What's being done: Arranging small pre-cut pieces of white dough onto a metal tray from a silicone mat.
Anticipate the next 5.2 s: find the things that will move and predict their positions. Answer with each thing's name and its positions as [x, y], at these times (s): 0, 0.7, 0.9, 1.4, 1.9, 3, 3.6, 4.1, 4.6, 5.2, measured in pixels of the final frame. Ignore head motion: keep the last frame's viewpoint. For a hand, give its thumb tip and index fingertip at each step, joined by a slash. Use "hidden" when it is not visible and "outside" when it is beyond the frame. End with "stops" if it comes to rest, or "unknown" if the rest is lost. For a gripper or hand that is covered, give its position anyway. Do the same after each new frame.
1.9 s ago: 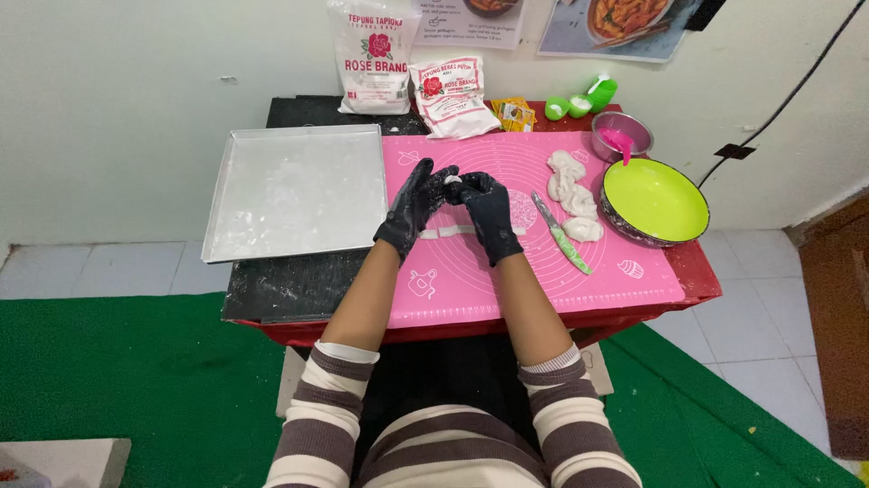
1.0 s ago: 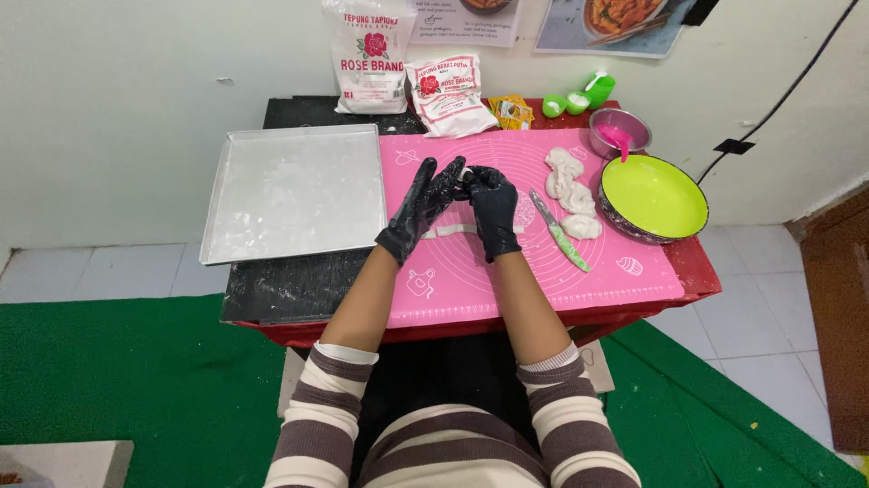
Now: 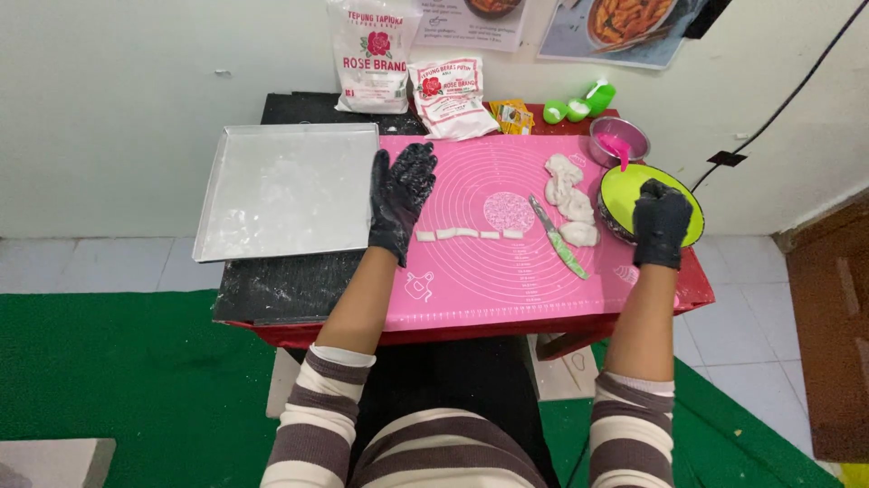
small white dough piece: [512, 233] [512, 233] [512, 233] [512, 233] [512, 233] [512, 233] [512, 233] [511, 234] [515, 237] [526, 256]
left hand: [383, 149]/[417, 144] [351, 161]/[392, 145] [352, 160]/[392, 143] [352, 158]/[392, 141] [354, 158]/[393, 141] [517, 268]/[522, 247] [477, 195]/[478, 191] [478, 188]/[469, 189] stops
right hand: [649, 183]/[644, 184] [658, 206]/[658, 200] [637, 192]/[642, 170] [506, 244]/[497, 218] [523, 243]/[512, 215] [565, 202]/[553, 173] [515, 238]/[508, 210] [521, 231]/[504, 217] [522, 235]/[511, 225] [513, 261]/[504, 233]

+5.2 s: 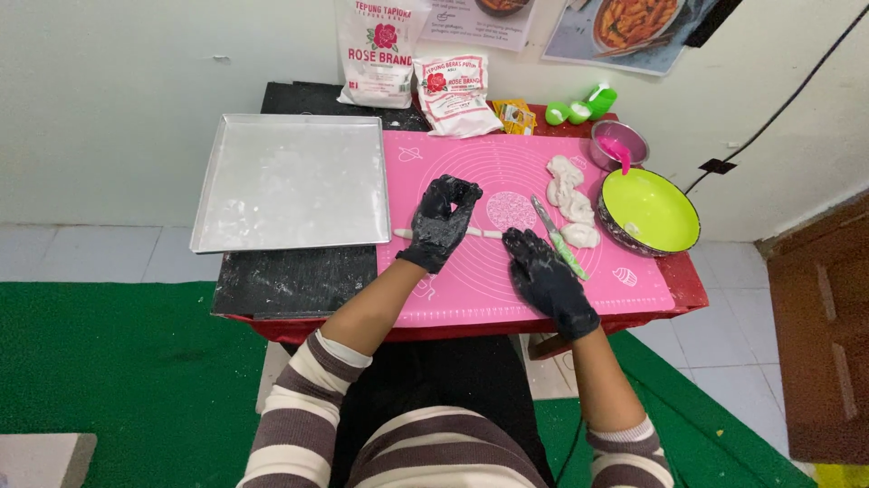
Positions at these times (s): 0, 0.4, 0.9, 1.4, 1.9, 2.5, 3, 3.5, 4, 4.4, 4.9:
small white dough piece: [528, 262] [541, 281] [541, 281] [541, 281] [541, 281] [541, 281] [541, 281] [541, 281] [541, 281] [548, 289] [538, 279]
right hand: [511, 266]/[503, 238] [559, 299]/[543, 270] [511, 284]/[513, 251] [516, 298]/[521, 262] [531, 316]/[533, 278] [512, 304]/[518, 261] [549, 334]/[555, 285] [498, 286]/[504, 247] [565, 305]/[565, 273] [553, 304]/[544, 279] [531, 286]/[532, 271]

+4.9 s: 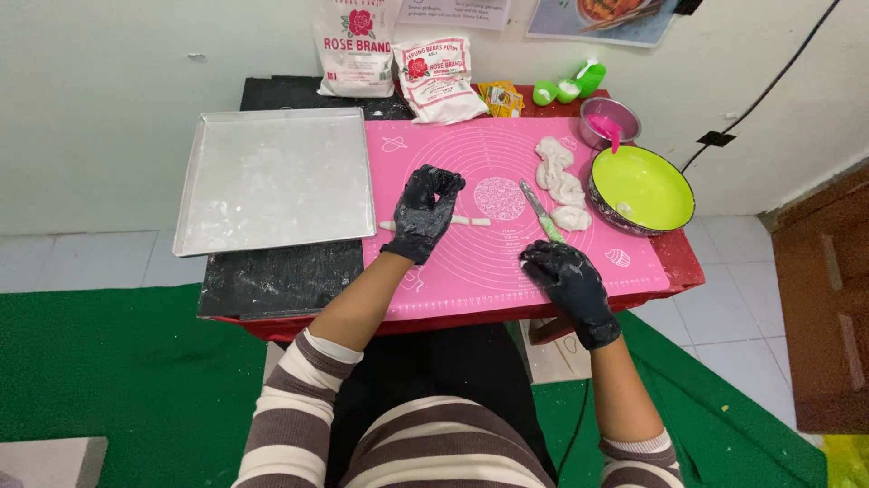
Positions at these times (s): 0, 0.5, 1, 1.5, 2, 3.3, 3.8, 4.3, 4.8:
small white dough piece: [524, 263] [505, 227] [375, 199] [359, 208] [345, 217] stops
left hand: [463, 183]/[459, 184] [377, 149]/[378, 147] [193, 150]/[172, 157] [242, 146]/[218, 145] [253, 145]/[225, 145] [231, 145]/[215, 135] [234, 145]/[215, 136] [252, 147]/[228, 141] [254, 148]/[234, 146]
right hand: [521, 270]/[522, 255] [504, 220]/[506, 212] [374, 194]/[374, 188] [342, 208]/[344, 199] [334, 200]/[347, 210] [347, 211]/[326, 187] [406, 148]/[385, 136] [536, 219]/[531, 200] [492, 220]/[475, 200]

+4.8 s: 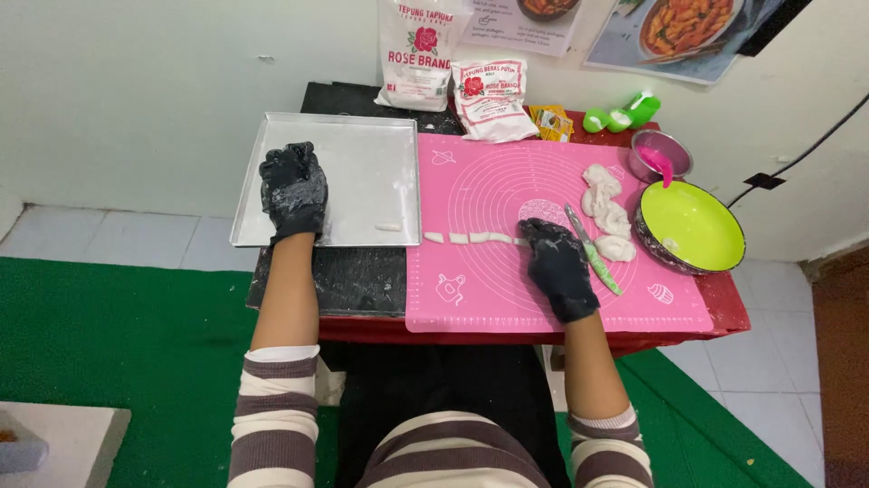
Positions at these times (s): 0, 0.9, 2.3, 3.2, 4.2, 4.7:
right hand: [534, 244]/[519, 222] [529, 263]/[518, 241] [504, 271]/[517, 239] [513, 275]/[519, 254] [674, 234]/[675, 237] [652, 206]/[726, 193]

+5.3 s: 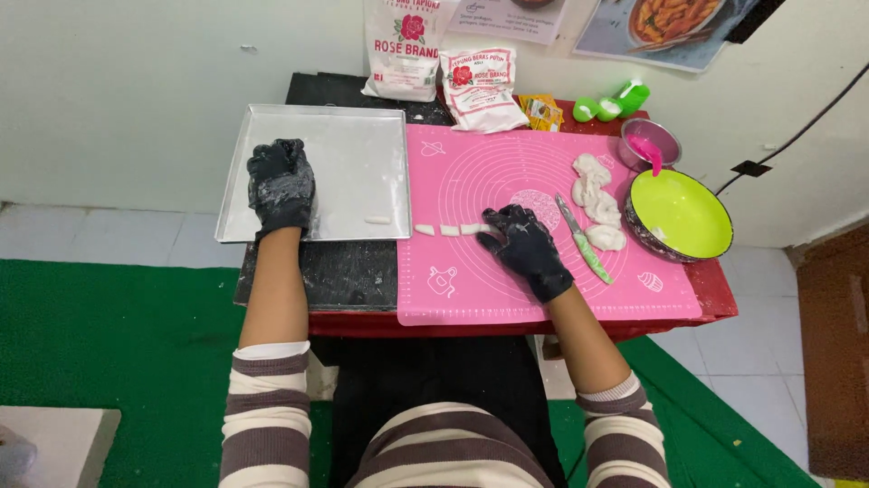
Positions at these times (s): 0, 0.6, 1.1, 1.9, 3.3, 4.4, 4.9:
small white dough piece: [490, 229] [492, 234] [499, 243] [513, 262] [510, 263] hidden [515, 265]
right hand: [479, 237]/[484, 213] [485, 240]/[487, 230] [522, 237]/[501, 230] [530, 289]/[539, 248] [496, 269]/[515, 251] [493, 300]/[492, 253] [524, 306]/[528, 260]

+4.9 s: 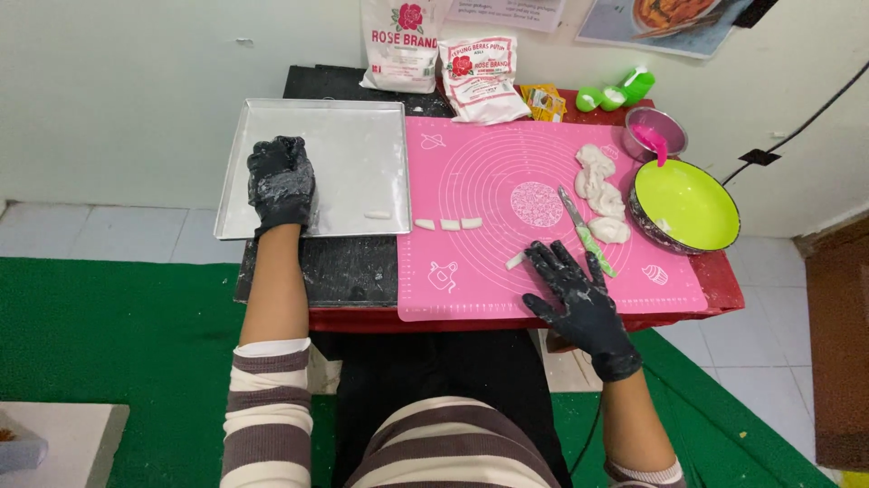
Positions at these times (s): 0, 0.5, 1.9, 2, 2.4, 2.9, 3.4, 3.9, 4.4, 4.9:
right hand: [526, 301]/[529, 254] [507, 279]/[530, 238] [511, 311]/[514, 264] [511, 306]/[514, 261] [480, 266]/[480, 228] [559, 273]/[551, 254] [513, 272]/[508, 258] [517, 256]/[518, 245] stops

